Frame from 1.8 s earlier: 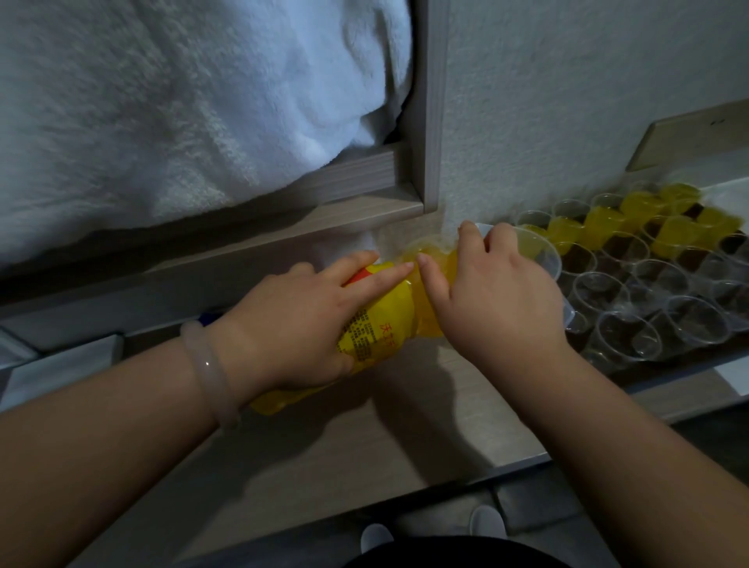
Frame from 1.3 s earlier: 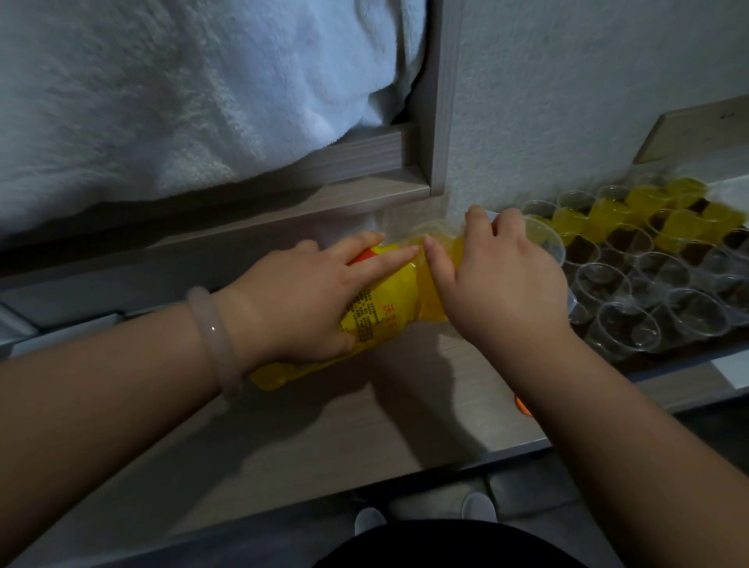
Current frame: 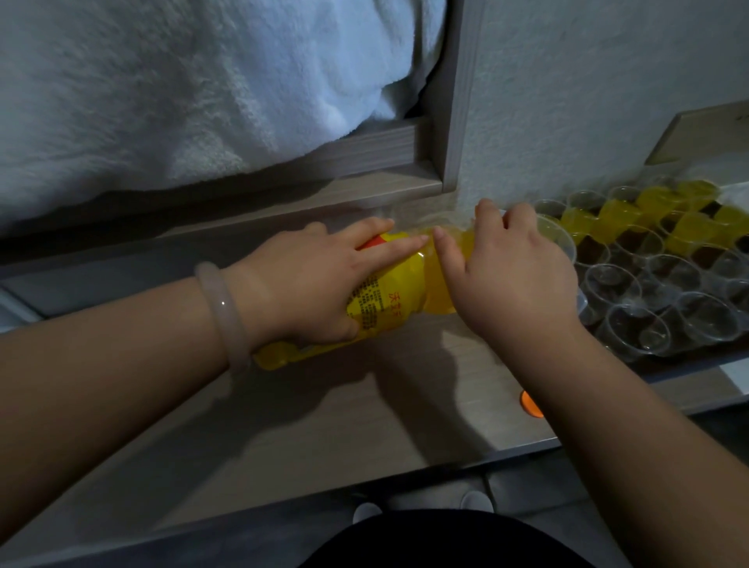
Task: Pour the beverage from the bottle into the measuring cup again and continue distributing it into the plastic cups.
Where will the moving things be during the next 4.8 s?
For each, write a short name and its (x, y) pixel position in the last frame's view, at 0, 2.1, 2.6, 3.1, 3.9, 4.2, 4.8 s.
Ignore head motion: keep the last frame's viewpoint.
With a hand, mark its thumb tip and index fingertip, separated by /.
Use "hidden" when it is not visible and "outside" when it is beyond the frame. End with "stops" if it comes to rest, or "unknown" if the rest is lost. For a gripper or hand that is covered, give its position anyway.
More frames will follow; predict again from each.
large orange drink bottle with yellow label: (392, 285) (416, 289) (422, 286) (419, 296) stops
left hand: (363, 326)/(431, 226) (428, 358)/(388, 273) unknown
right hand: (442, 226)/(486, 208) (427, 239)/(415, 205) (403, 278)/(397, 262) (430, 290)/(424, 278) (481, 312)/(478, 266) (565, 281)/(565, 266) (549, 272)/(547, 312)

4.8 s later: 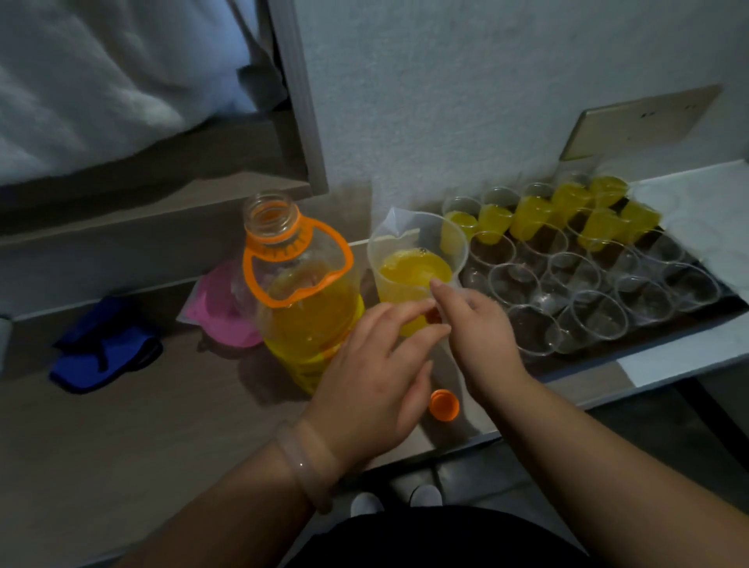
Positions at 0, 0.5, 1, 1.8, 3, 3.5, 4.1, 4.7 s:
clear plastic measuring jug: (415, 267) (427, 252) (537, 169) (659, 122) (728, 100) (717, 93) (716, 93) (708, 107)
small clear plastic cup: (589, 233) (589, 233) (589, 233) (589, 233) (589, 233) (589, 233) (594, 203) (612, 142)
left hand: (423, 360)/(438, 322) (447, 321)/(472, 288) (549, 224)/(554, 170) (581, 199)/(580, 178) (634, 199)/(591, 185) (629, 212)/(575, 201) (638, 189)/(592, 173) (664, 143)/(613, 92)
right hand: (434, 278)/(432, 319) (471, 246)/(454, 277) (633, 138)/(623, 183) outside outside outside outside outside

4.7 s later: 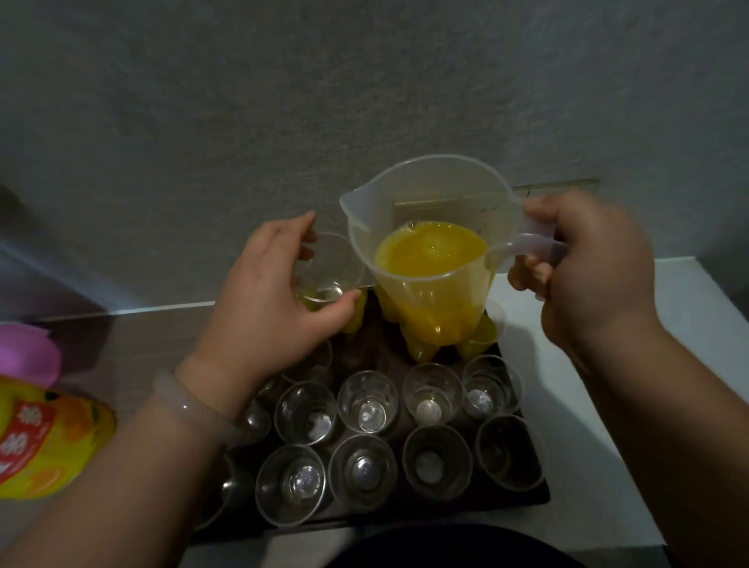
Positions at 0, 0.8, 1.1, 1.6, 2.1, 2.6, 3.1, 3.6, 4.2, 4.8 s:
clear plastic measuring jug: (435, 248) (417, 282) (415, 280) (417, 290) (415, 290) (417, 291) (417, 292) (416, 266) (442, 226) (455, 223)
small clear plastic cup: (328, 272) (326, 310) (323, 315) (324, 322) (321, 325) (320, 324) (317, 322) (317, 314) (353, 314) (370, 333)
left hand: (358, 294)/(318, 211) (346, 337)/(324, 264) (345, 340)/(321, 261) (344, 349)/(319, 267) (342, 354)/(318, 268) (341, 354)/(312, 269) (339, 349)/(312, 269) (339, 340)/(307, 263) (374, 344)/(366, 270) (378, 350)/(395, 284)
right hand: (527, 204)/(512, 244) (434, 194)/(467, 226) (412, 191)/(449, 220) (400, 196)/(436, 224) (390, 199)/(432, 224) (391, 195)/(430, 223) (399, 196)/(437, 227) (468, 174)/(483, 206) (552, 179)/(532, 219) (564, 184)/(541, 223)

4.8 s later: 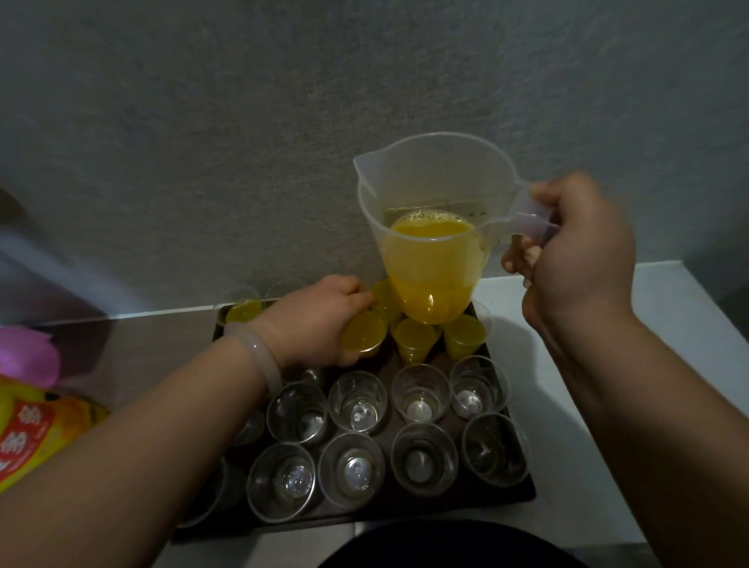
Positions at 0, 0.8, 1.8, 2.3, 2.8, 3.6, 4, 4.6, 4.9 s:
clear plastic measuring jug: (435, 226) (423, 238) (340, 254) (334, 257) (331, 261) (316, 302) (310, 308) (317, 307) (318, 306)
small clear plastic cup: (362, 334) (364, 343) (355, 355) stops
small clear plastic cup: hidden hidden (296, 363) (300, 356) (276, 329) (248, 331) (251, 336) (259, 338) (258, 335)
left hand: (369, 350)/(386, 287) (365, 356)/(386, 304) (311, 368)/(286, 331) (320, 366)/(290, 332) (295, 351)/(271, 301) (273, 344)/(249, 275) (277, 354)/(260, 285) stops
right hand: (536, 190)/(513, 226) (519, 209)/(502, 238) (433, 219)/(424, 259) (423, 229)/(417, 270) (422, 217)/(413, 256) (310, 206)/(349, 238) (285, 210)/(331, 234) (287, 206)/(338, 232) (285, 206)/(332, 230)

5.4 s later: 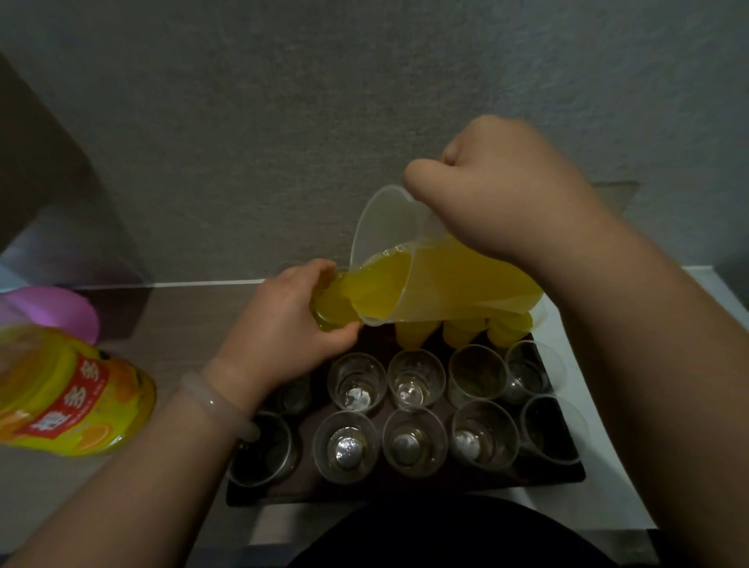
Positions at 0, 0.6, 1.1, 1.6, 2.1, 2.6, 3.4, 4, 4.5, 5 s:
clear plastic measuring jug: (440, 267) (442, 259) (427, 230) (432, 218) (427, 228) (425, 235) (416, 242) (386, 241) (354, 257) (303, 268)
small clear plastic cup: (335, 303) (332, 297) (339, 297) (348, 309) (351, 325) (353, 326) (348, 335) stops
small clear plastic cup: hidden hidden hidden hidden hidden hidden hidden (291, 339) (291, 332) (256, 306)
left hand: (360, 324)/(340, 259) (359, 316)/(335, 251) (369, 323)/(335, 251) (359, 335)/(356, 269) (355, 346)/(370, 291) (348, 347)/(375, 291) (345, 338)/(374, 290) (308, 321)/(283, 300) (312, 345)/(283, 307) (276, 326)/(259, 263)
right hand: (411, 169)/(472, 194) (427, 166)/(481, 191) (499, 150)/(506, 186) (526, 153)/(512, 194) (518, 172)/(504, 212) (516, 180)/(508, 221) (509, 191)/(498, 233) (483, 197)/(459, 237) (444, 211)/(424, 256) (397, 222)/(364, 260)

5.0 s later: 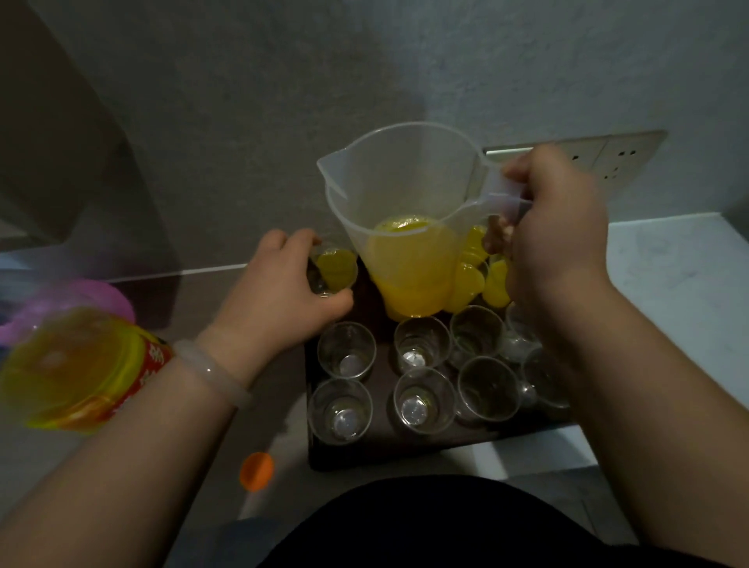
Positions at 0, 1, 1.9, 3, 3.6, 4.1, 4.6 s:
clear plastic measuring jug: (408, 218) (403, 234) (402, 225) (400, 215) (399, 217) (398, 220) (405, 213)
small clear plastic cup: (331, 271) (317, 265) (320, 263) (325, 259) (326, 259) (324, 257) (319, 265)
left hand: (351, 289)/(324, 230) (340, 287)/(316, 207) (340, 285)/(322, 214) (345, 277)/(326, 211) (347, 281)/(328, 216) (345, 276)/(328, 209) (340, 282)/(316, 231)
right hand: (506, 162)/(480, 201) (442, 146)/(474, 193) (383, 128)/(437, 152) (365, 119)/(419, 140) (360, 123)/(411, 145) (361, 124)/(413, 146) (444, 124)/(461, 152)

